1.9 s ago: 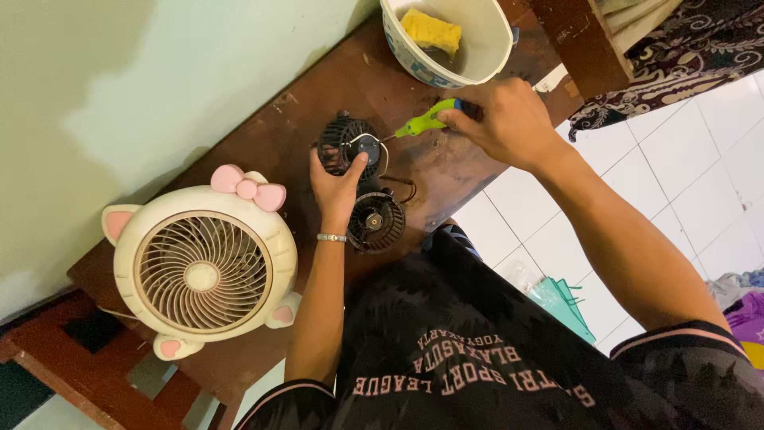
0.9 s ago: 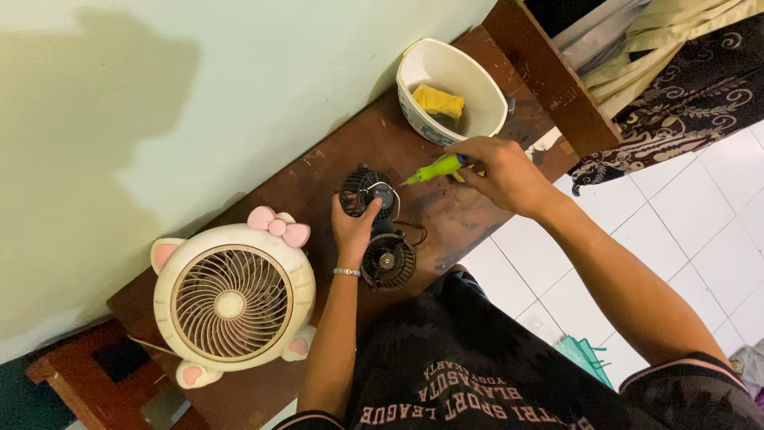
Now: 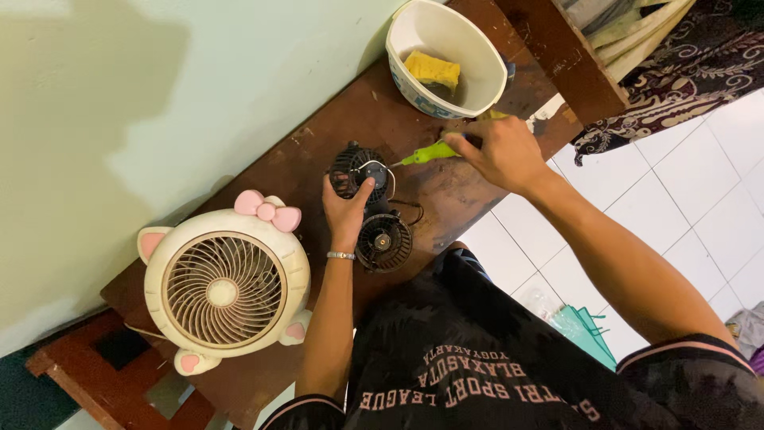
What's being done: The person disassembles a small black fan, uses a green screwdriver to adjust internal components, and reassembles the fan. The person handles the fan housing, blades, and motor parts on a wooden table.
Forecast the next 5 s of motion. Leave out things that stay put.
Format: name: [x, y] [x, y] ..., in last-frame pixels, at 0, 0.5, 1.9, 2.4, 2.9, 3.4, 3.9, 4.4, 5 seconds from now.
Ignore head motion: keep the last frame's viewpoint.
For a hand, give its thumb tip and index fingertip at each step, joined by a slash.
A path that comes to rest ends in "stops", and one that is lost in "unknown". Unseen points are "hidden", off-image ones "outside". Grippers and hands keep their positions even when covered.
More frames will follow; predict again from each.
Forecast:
green screwdriver: [431, 153] [456, 159] [427, 155] [469, 171] [459, 171] [464, 165] [452, 168] stops
left hand: [372, 179]/[350, 174] [373, 178]/[346, 170] [371, 178]/[350, 170] [375, 179]/[350, 172] [382, 181]/[355, 178] [393, 181]/[361, 182] [397, 180]/[362, 169] [373, 211]/[347, 213] [364, 224]/[363, 225]
right hand: [447, 140]/[449, 132] [445, 133]/[447, 128] [446, 142]/[463, 145] [482, 166]/[481, 175] [457, 182]/[461, 174] [450, 185]/[458, 168] [412, 198]/[417, 187] [394, 180]/[385, 156] [410, 217]/[403, 204]

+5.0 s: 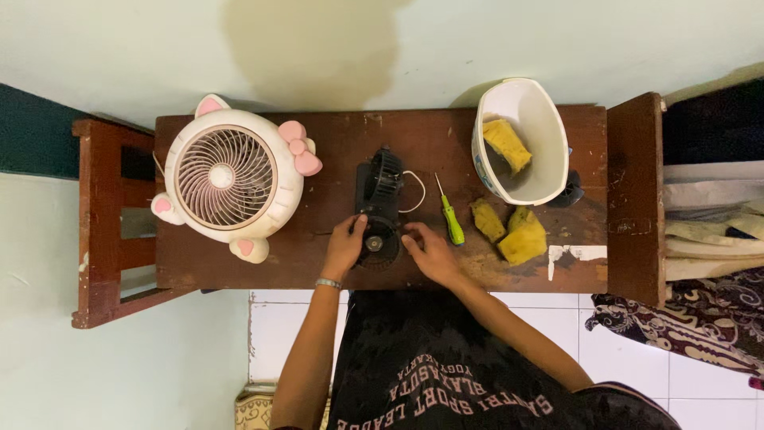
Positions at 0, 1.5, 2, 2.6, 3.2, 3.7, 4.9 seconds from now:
black twin-head fan: [378, 209] [392, 200] [391, 200] [384, 199] [382, 193] [386, 188] [402, 137]
left hand: [364, 216]/[364, 218] [372, 215]/[361, 198] [381, 221]/[368, 197] [382, 216]/[365, 198] [381, 215]/[362, 195] [349, 212]/[344, 204] [323, 187]/[329, 143]
right hand: [405, 239]/[408, 226] [392, 255]/[447, 219] [390, 258]/[431, 225] [399, 256]/[434, 213] [431, 235]/[419, 193] [417, 234]/[439, 185] [488, 149]/[476, 136]

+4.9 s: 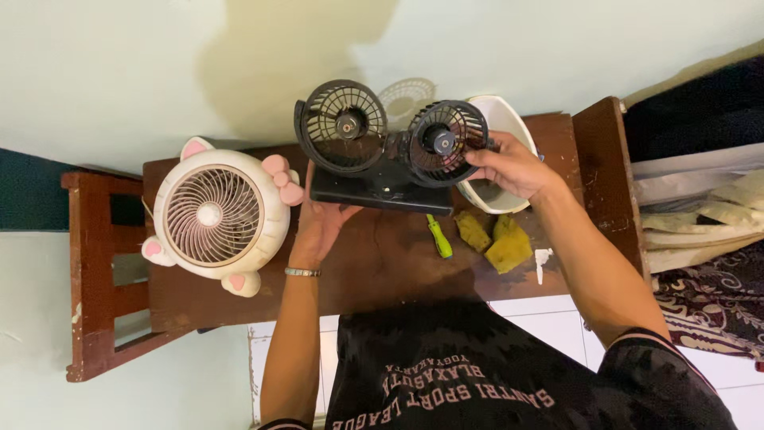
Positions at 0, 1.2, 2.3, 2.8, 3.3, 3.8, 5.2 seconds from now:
black twin-head fan: [388, 149] [406, 120] [363, 144] [365, 165] [371, 208] [365, 220] [391, 223]
left hand: [315, 202]/[317, 160] [345, 162]/[350, 146] [286, 192]/[319, 182] [325, 207]/[312, 181] [338, 248]/[324, 223] [332, 263]/[319, 248] [400, 211]/[388, 186]
right hand: [471, 155]/[458, 143] [482, 114]/[476, 102] [437, 115]/[422, 119] [461, 169]/[449, 162] [421, 232]/[442, 197] [412, 241]/[431, 206] [582, 217]/[588, 212]

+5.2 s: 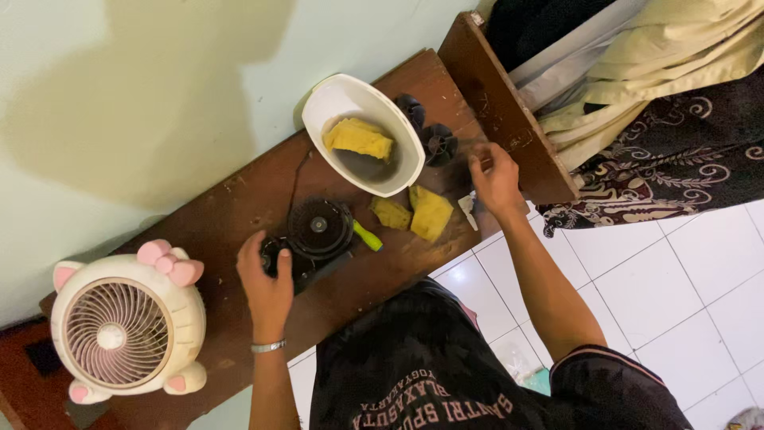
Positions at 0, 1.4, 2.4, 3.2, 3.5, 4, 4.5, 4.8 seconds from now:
black fan blade: [437, 145] [443, 191] [347, 271] [340, 233] [352, 223] [347, 217] stops
left hand: [285, 252]/[262, 233] [354, 239]/[347, 213] [281, 340]/[273, 311] [221, 298]/[220, 283] [251, 285]/[246, 272] [309, 257]/[286, 226] [317, 259]/[287, 222] [317, 258]/[288, 222]
right hand: [471, 157]/[475, 149] [451, 215]/[463, 188] [342, 302]/[341, 261] [328, 266]/[330, 239] [345, 238]/[350, 218] [347, 224]/[348, 213] [355, 226]/[348, 218] [352, 225]/[347, 221]

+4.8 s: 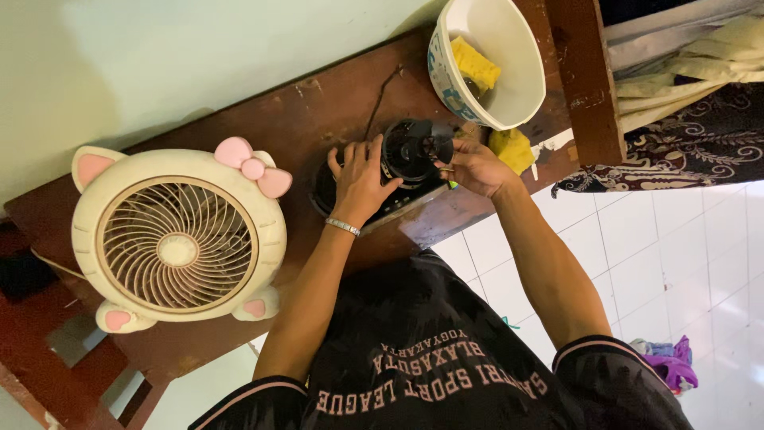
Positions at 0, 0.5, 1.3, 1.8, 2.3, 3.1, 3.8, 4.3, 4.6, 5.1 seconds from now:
black fan blade: [420, 146] [404, 145] stops
right hand: [444, 154]/[437, 149] [421, 156]/[420, 132] [411, 161]/[413, 136] [410, 161]/[413, 138] stops

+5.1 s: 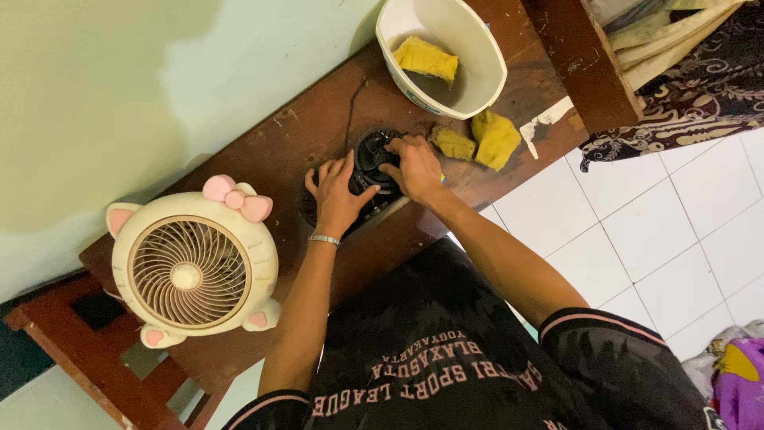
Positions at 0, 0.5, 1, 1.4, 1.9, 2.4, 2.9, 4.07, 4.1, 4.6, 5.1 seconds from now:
left hand: [377, 191]/[351, 152] [379, 191]/[352, 153] [378, 188]/[351, 153] [373, 179]/[343, 149] [373, 166]/[345, 144] [374, 162]/[352, 136] [380, 162]/[356, 137] [371, 151]/[350, 130] stops
right hand: [385, 169]/[389, 149] [385, 170]/[390, 150] [391, 171]/[391, 146] [421, 164]/[423, 149] [433, 164]/[431, 151] [390, 164]/[388, 125] [389, 162]/[379, 131] [474, 136]/[475, 134] [478, 130]/[480, 129] [482, 64]/[493, 47] [471, 62]/[479, 19]

